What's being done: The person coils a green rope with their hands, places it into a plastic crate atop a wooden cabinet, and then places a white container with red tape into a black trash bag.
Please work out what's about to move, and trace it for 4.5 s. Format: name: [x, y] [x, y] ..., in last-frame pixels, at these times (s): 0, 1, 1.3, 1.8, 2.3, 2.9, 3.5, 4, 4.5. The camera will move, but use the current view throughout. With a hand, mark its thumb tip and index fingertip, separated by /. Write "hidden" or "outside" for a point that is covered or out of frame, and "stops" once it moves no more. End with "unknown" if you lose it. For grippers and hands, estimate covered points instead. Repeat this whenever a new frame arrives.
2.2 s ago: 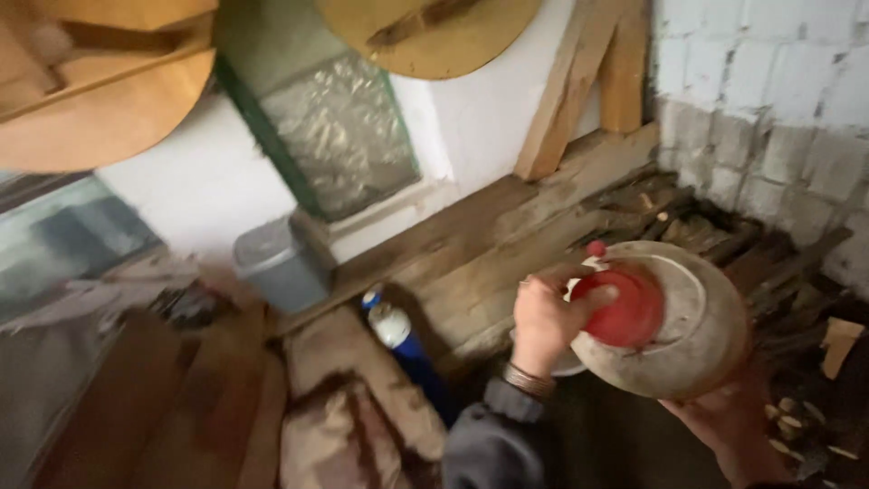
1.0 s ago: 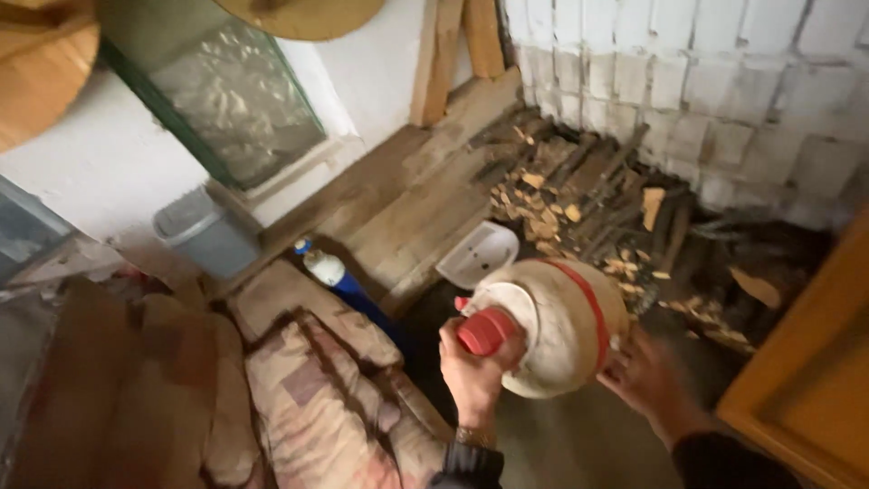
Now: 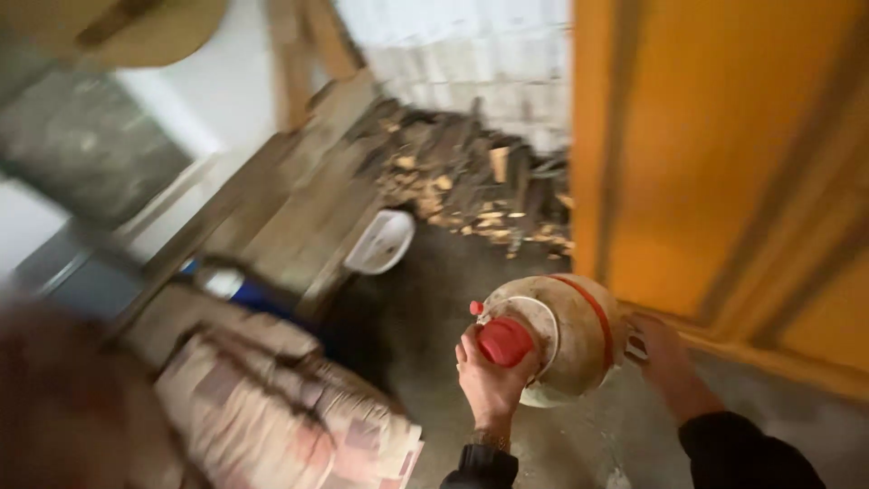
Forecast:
white container with red cap and tape: [547, 338] outside outside hidden hidden hidden hidden hidden hidden
left hand: [535, 351]/[480, 323] outside outside unknown
right hand: [630, 314]/[622, 311] outside outside unknown

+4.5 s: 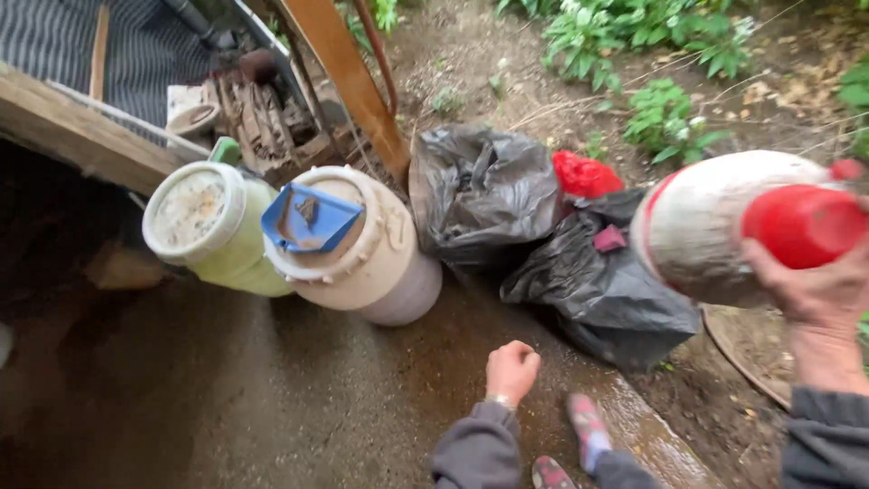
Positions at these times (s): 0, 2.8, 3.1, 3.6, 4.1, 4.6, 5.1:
white container with red cap and tape: [747, 228] [621, 142] [631, 166] [622, 150] [658, 168] [648, 194] [644, 197]
small pink plastic pot: [610, 239] [655, 215] [662, 220] [657, 233] [685, 244] [680, 253] [595, 183]
left hand: [537, 356]/[534, 355] [651, 236]/[642, 240] [652, 237]/[643, 236] [644, 250]/[636, 249] [664, 261]/[660, 262] [661, 258]/[654, 267] [590, 197]/[587, 201]
right hand: [748, 253]/[833, 222] [659, 119]/[690, 95] [625, 166]/[640, 121] [658, 122]/[685, 100] [651, 181]/[659, 131] [657, 256]/[624, 257] [645, 258]/[633, 271]

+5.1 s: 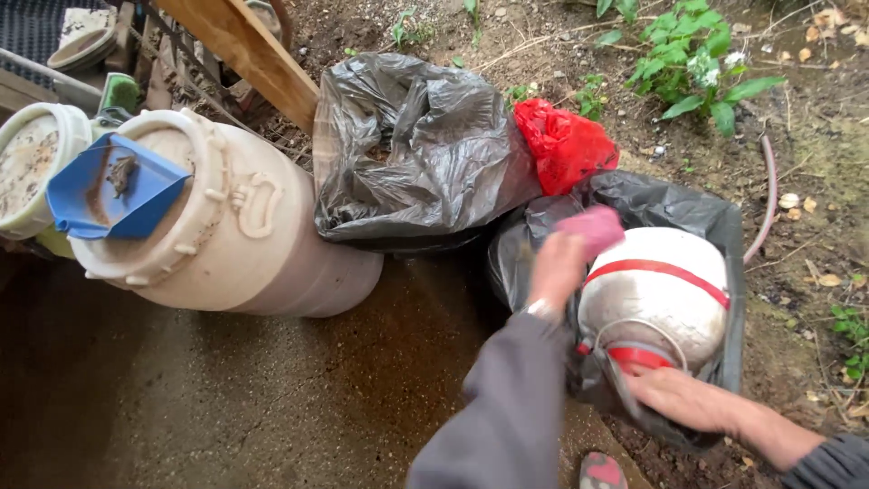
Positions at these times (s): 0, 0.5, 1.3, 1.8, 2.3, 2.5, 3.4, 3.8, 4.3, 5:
white container with red cap and tape: [653, 302] [665, 319] [671, 311] [654, 276] [679, 294] [662, 288] [696, 279] hidden hidden hidden
small pink plastic pot: [591, 231] [567, 288] hidden hidden hidden hidden hidden hidden hidden hidden
black trash bag: [611, 278] [611, 278] [643, 325] [652, 322] [641, 288] [635, 284] [648, 284] [640, 292] [674, 308] [700, 328]
left hand: [580, 248]/[575, 249] [557, 297]/[568, 300] [621, 266]/[587, 273] [660, 310]/[601, 254] [639, 354]/[612, 292] [609, 349]/[611, 292] [582, 181]/[593, 174] [685, 286]/[670, 282] [672, 302]/[648, 307] [577, 383]/[574, 378]
right hand: [631, 379]/[612, 379] [640, 478]/[621, 456] [759, 387]/[750, 374] [745, 283]/[759, 314] outside [829, 194]/[827, 205] [626, 303]/[623, 297] [709, 369]/[711, 305] [717, 272]/[743, 265] [644, 325]/[659, 303]

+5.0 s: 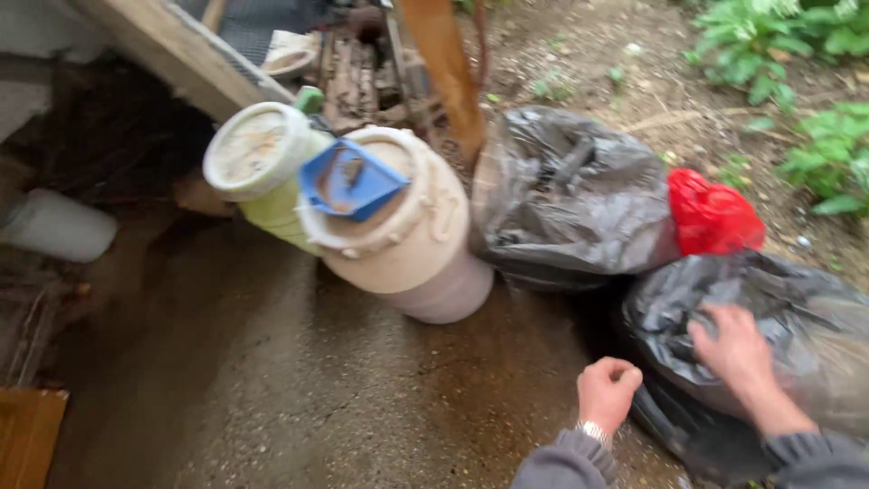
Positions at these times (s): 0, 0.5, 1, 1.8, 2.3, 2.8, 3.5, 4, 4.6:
black trash bag: [754, 353] [699, 314] [699, 314] [699, 314] [699, 314] [699, 314] hidden hidden hidden
blue dustpan: [350, 181] [350, 181] [350, 181] [350, 181] [350, 181] [350, 181] [339, 239] [315, 309] [179, 384]
small gray-brown piece of debris: [350, 171] [350, 171] [350, 171] [302, 173] [482, 173] hidden hidden hidden hidden
left hand: [635, 371]/[631, 371] [476, 396]/[479, 412] [404, 309]/[399, 305] [360, 259]/[350, 247] [444, 273]/[445, 269] [473, 268]/[470, 270] [376, 288]/[373, 294] [381, 354]/[379, 359] [288, 388]/[284, 404]
right hand: [691, 327]/[702, 307] [560, 364]/[563, 348] [436, 238]/[429, 210] [377, 210]/[372, 195] [524, 197]/[531, 195] [538, 218]/[545, 204] [428, 301]/[426, 282] [425, 301]/[433, 281] [342, 331]/[350, 329]

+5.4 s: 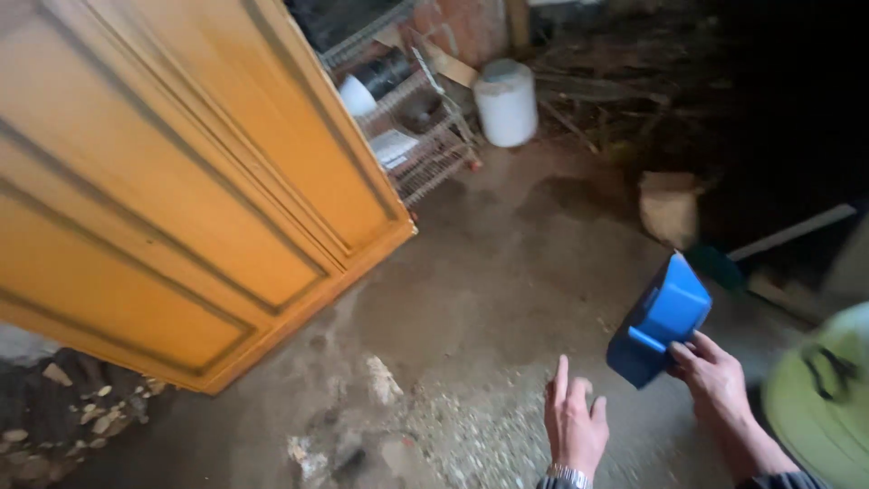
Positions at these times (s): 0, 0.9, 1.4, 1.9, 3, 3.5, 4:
blue dustpan: [660, 321] [487, 146] [466, 83] [441, 85] [411, 61] [409, 40] [409, 40]
left hand: [603, 404]/[589, 394] [470, 233]/[466, 233] [459, 195]/[457, 199] [448, 176]/[446, 177] [448, 148]/[444, 148] [453, 154]/[450, 155] [430, 99]/[420, 103]
right hand: [674, 343]/[675, 326] [545, 219]/[538, 209] [517, 158]/[514, 153] [486, 148]/[484, 146] [433, 132]/[432, 131] [437, 143]/[442, 142] [437, 133]/[428, 134]

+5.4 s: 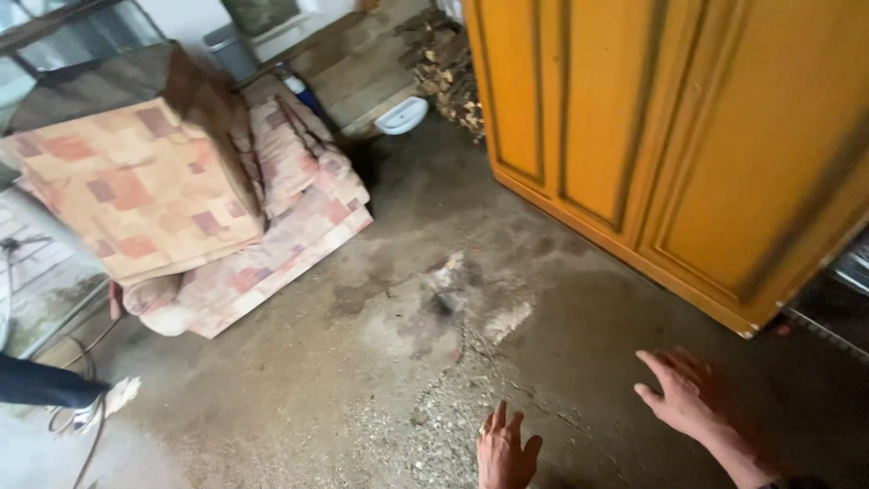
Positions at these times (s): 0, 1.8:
left hand: [537, 441]/[517, 413] [390, 319]/[396, 291]
right hand: [641, 390]/[646, 351] [406, 310]/[428, 282]

